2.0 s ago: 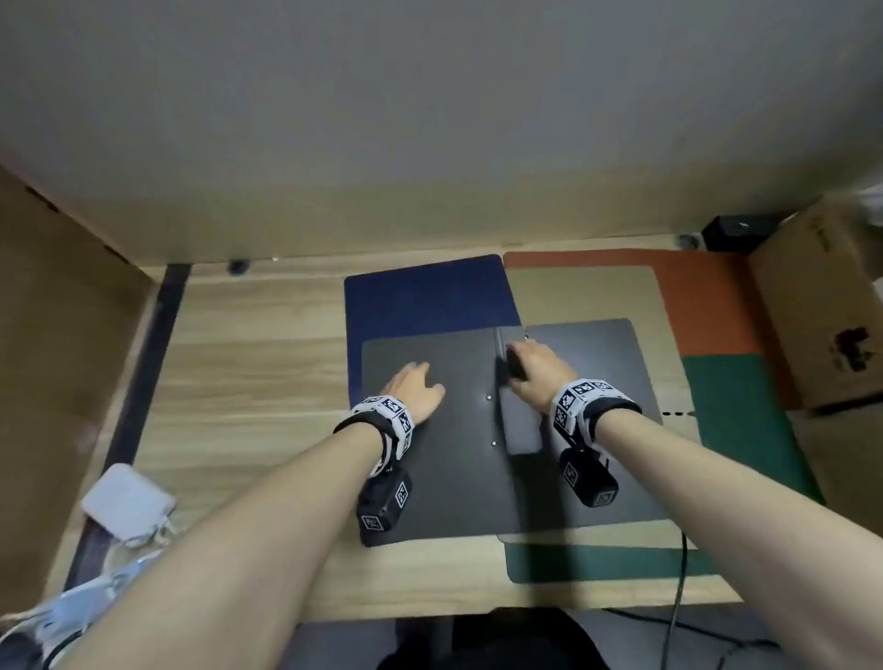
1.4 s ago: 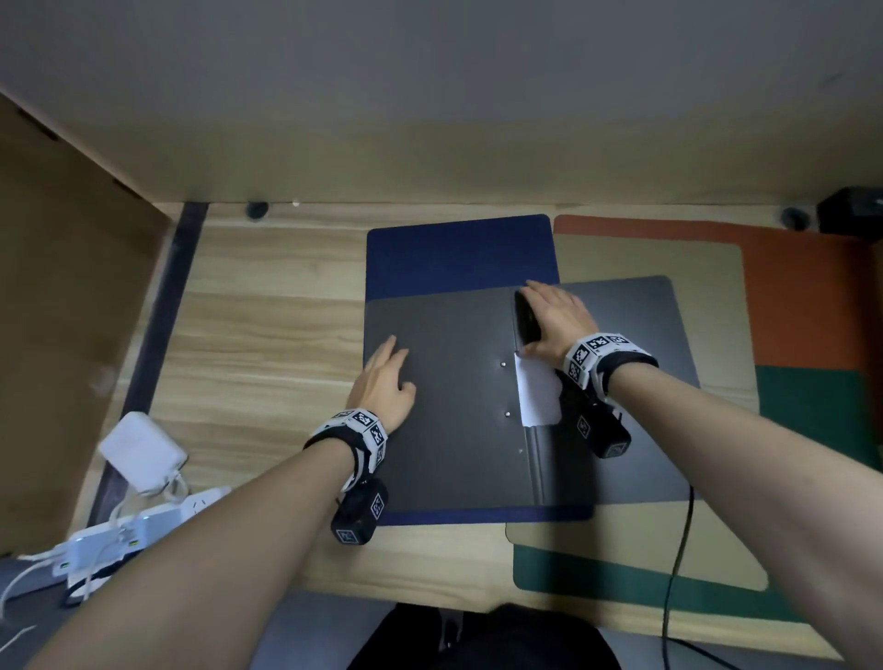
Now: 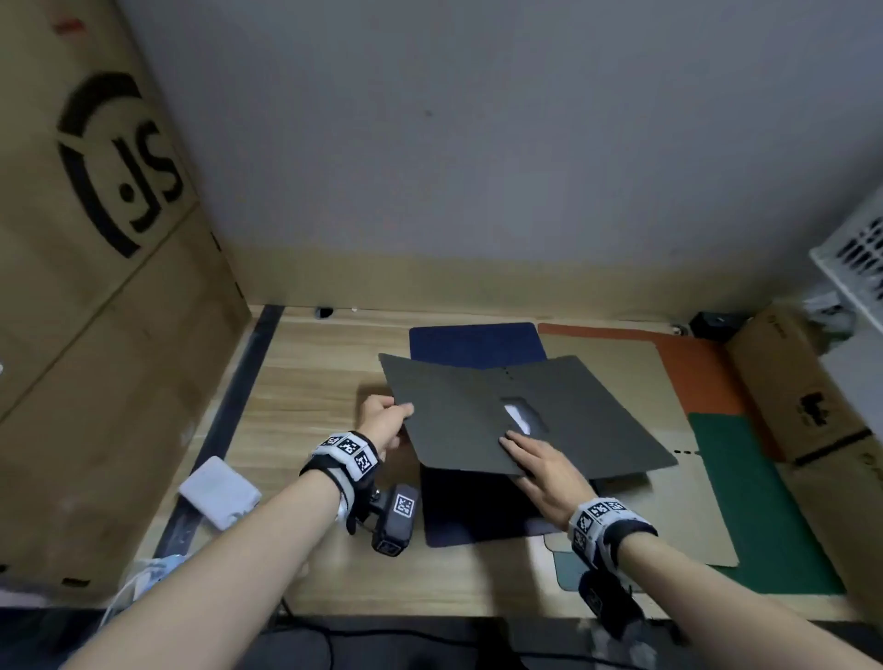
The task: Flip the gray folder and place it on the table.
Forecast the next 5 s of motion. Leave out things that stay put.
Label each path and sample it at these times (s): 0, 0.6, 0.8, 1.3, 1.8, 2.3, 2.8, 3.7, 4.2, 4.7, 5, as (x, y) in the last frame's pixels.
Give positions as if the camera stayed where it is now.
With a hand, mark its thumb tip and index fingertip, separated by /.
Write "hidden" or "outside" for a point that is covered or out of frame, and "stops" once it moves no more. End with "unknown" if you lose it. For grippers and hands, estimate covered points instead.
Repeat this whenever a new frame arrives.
gray folder: (517, 412) (518, 295) (504, 321) (497, 383) (504, 423) (506, 446) (493, 451) (486, 448) stops
white sheet of paper: (517, 417) (521, 347) (499, 373) (471, 410) (460, 457) (471, 465) (467, 456) (467, 451) (492, 451) (532, 444) (543, 443)
left hand: (410, 406)/(402, 406) (405, 313)/(387, 324) (401, 294)/(395, 310) (431, 291)/(428, 307) (529, 334)/(515, 340) (480, 367)/(485, 360) (444, 440)/(433, 441) (474, 455)/(433, 448) (494, 447)/(448, 440) (575, 432)/(546, 429) (567, 418)/(560, 432)
right hand: (515, 479)/(502, 437) (596, 240)/(585, 261) (606, 264)/(589, 274) (619, 348)/(628, 337) (588, 365)/(604, 334) (578, 398)/(598, 378) (566, 446)/(574, 416) (565, 468)/(563, 448) (570, 462)/(561, 451) (596, 439)/(589, 431) (613, 432)/(611, 423)

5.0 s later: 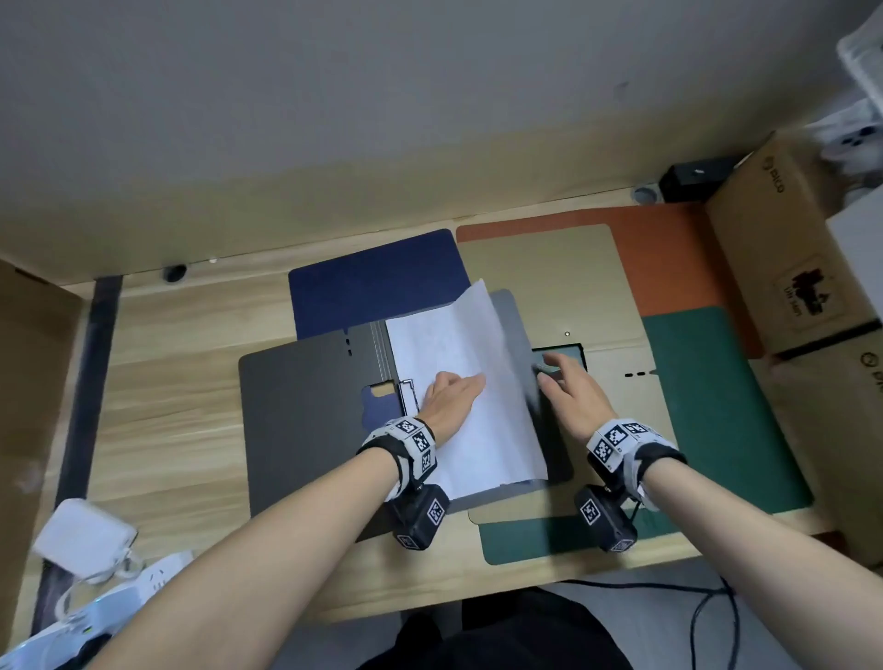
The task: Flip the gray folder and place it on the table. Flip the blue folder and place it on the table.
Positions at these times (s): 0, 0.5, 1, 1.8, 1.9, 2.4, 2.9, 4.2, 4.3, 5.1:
gray folder: (397, 414) (397, 414) (393, 417) (413, 417) (449, 408) (480, 398) (466, 390) (191, 394) (189, 391) (200, 422)
blue folder: (377, 283) (377, 283) (377, 283) (377, 283) (377, 283) (377, 283) (377, 283) (377, 283) (377, 283) (407, 376)
white sheet of paper: (466, 394) (481, 391) (481, 391) (481, 391) (481, 391) (417, 400) (402, 389) (146, 389) (145, 387) (149, 397)
left hand: (480, 376)/(475, 390) (340, 419)/(343, 407) (264, 476)/(261, 483) (371, 347)/(384, 399) (410, 354)/(417, 394) (434, 422)/(417, 416) (411, 401)/(398, 402) (142, 411)/(144, 397) (142, 406)/(145, 394) (309, 380)/(307, 385)
right hand: (541, 379)/(542, 362) (476, 414)/(466, 366) (439, 463)/(434, 384) (470, 378)/(469, 379) (495, 361)/(485, 373) (538, 404)/(538, 384) (526, 390)/(522, 359) (258, 394)/(273, 369) (258, 389)/(270, 365) (465, 406)/(471, 378)

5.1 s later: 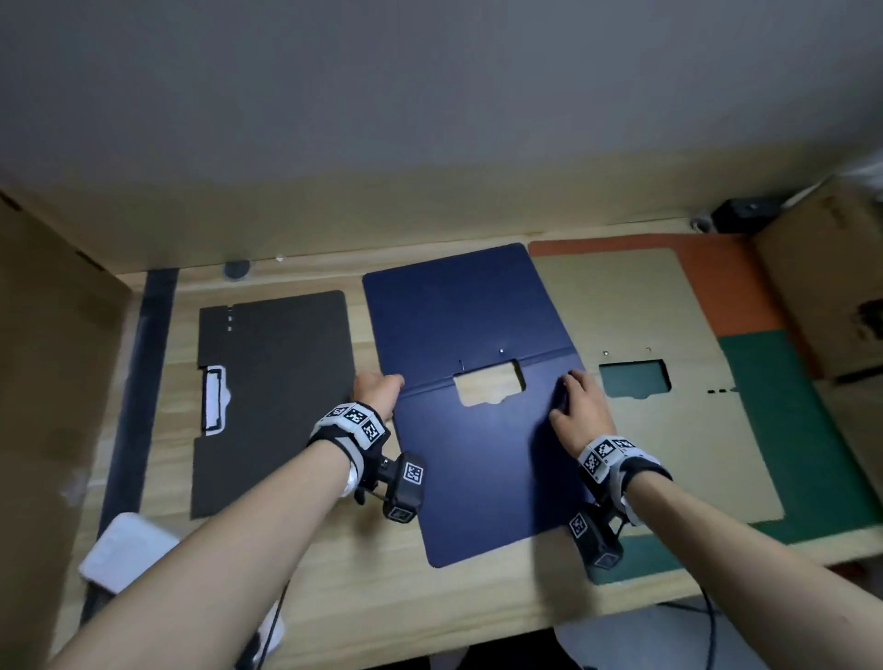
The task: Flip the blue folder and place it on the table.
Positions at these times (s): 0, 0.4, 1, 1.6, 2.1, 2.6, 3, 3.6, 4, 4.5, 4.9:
blue folder: (480, 387) (498, 399) (583, 320) (605, 266) (539, 373) (490, 397) (476, 396) (494, 393) (556, 387) (626, 376) (589, 382)
left hand: (402, 385)/(397, 390) (402, 380)/(388, 374) (507, 208)/(499, 201) (494, 272)/(517, 262) (462, 446)/(483, 406) (431, 490)/(448, 463) (349, 426)/(339, 405) (342, 393)/(350, 370) (437, 352)/(444, 309) (578, 346)/(570, 330) (511, 438)/(495, 413)
right hand: (561, 417)/(561, 389) (566, 409)/(559, 382) (636, 191)/(647, 85) (664, 233)/(641, 230) (581, 432)/(568, 392) (541, 447)/(534, 428) (521, 449)/(512, 406) (524, 451)/(515, 404) (538, 415)/(533, 385) (651, 361)/(628, 382) (642, 413)/(642, 390)

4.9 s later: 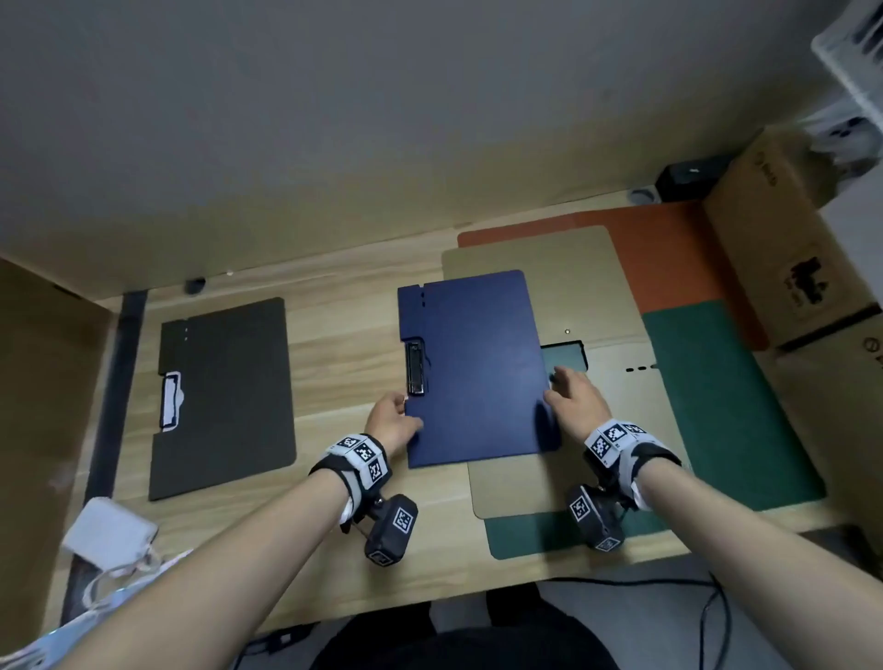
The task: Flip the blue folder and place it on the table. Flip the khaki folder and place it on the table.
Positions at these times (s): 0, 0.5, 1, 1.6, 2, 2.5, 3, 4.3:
blue folder: (476, 369) (397, 368) (177, 381) (96, 397) (95, 397) (172, 388) (147, 387) (193, 399)
khaki folder: (579, 352) (579, 352) (579, 352) (579, 352) (579, 352) (579, 352) (579, 352) (483, 385)
left hand: (415, 426)/(407, 403) (390, 424)/(368, 398) (235, 430)/(214, 409) (182, 444)/(157, 429) (183, 445)/(158, 430) (238, 434)/(216, 418) (239, 386)/(213, 366) (407, 339)/(403, 341)
right hand: (546, 396)/(555, 373) (486, 406)/(508, 366) (327, 413)/(352, 375) (266, 420)/(293, 384) (267, 420)/(291, 384) (329, 420)/(353, 384) (391, 388)/(416, 359) (508, 324)/(511, 334)

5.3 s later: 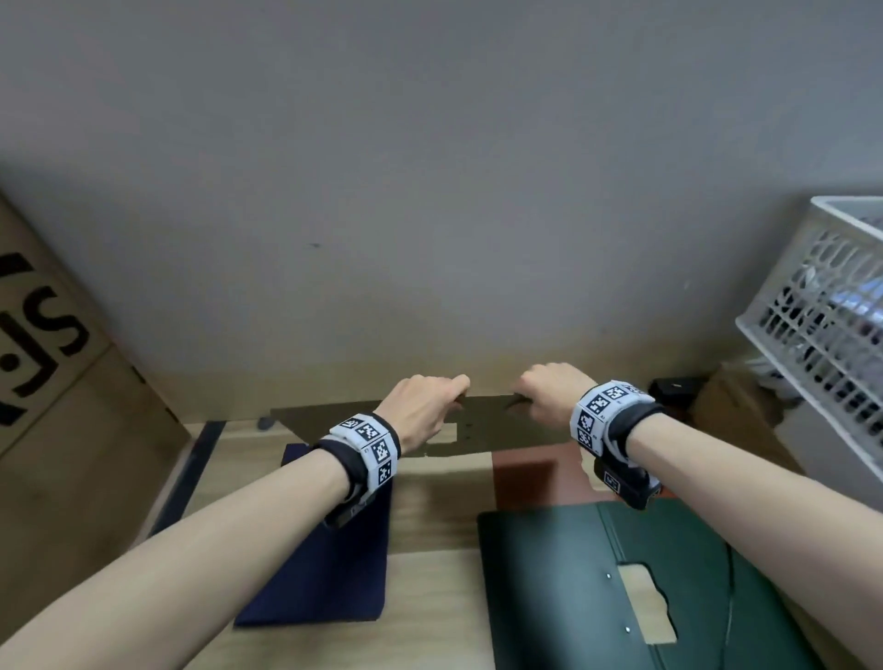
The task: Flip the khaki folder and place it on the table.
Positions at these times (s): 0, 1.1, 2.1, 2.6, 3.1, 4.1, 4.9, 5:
khaki folder: (448, 426) (432, 537) (432, 534) (460, 531) (506, 528) (488, 538) (340, 524) (337, 522)
left hand: (457, 400)/(452, 398) (402, 635)/(423, 624) (304, 569)/(297, 547) (413, 508)/(411, 491) (497, 495)/(506, 496) (444, 571)/(435, 553) (268, 557)/(261, 532) (263, 561)/(258, 532)
right hand: (518, 405)/(521, 404) (473, 632)/(476, 587) (465, 623)/(475, 550) (474, 564)/(479, 540) (553, 518)/(554, 501) (519, 574)/(543, 537) (359, 548)/(393, 515) (353, 551)/(388, 517)

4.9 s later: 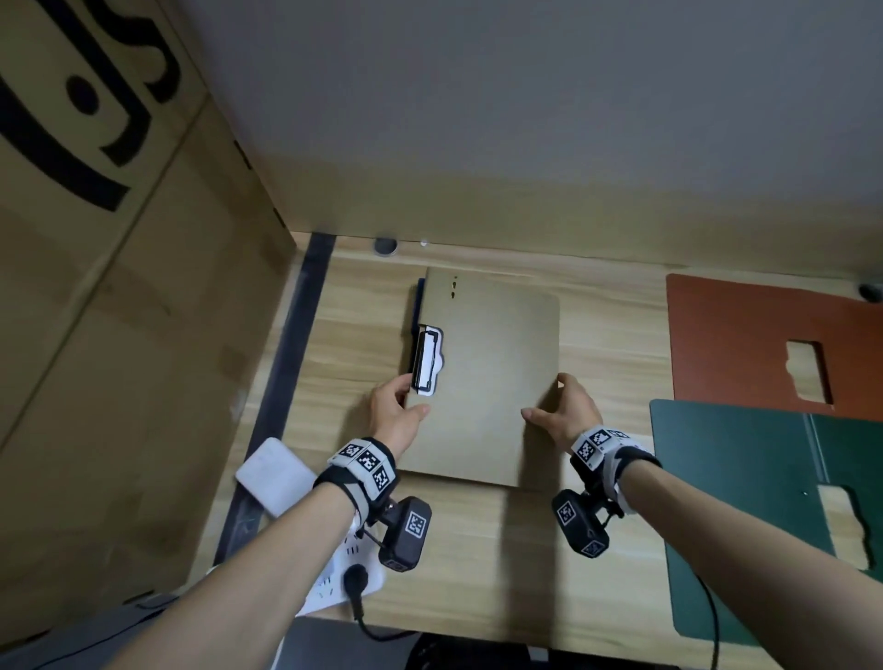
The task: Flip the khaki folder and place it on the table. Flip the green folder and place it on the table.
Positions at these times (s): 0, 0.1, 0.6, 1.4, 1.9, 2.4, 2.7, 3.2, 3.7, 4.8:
khaki folder: (486, 377) (481, 375) (486, 381) (478, 379) (463, 379) stops
green folder: (800, 504) (800, 504) (800, 504) (800, 504) (782, 529) (783, 526) (769, 520) (656, 427) (644, 386) (703, 293)
left hand: (426, 408)/(411, 377) (419, 410)/(406, 376) (424, 419)/(409, 379) (470, 384)/(463, 346) (648, 451)/(633, 423) (683, 464)/(695, 460) (679, 468)/(658, 449) (571, 455)/(570, 444) (561, 402)/(562, 389) (638, 306)/(584, 269)
right hand: (523, 413)/(556, 382) (513, 414)/(549, 382) (522, 416)/(554, 390) (611, 423)/(622, 398) (813, 489)/(815, 460) (818, 487)/(819, 458) (809, 488)/(813, 460) (762, 533)/(729, 484) (793, 495)/(771, 438) outside

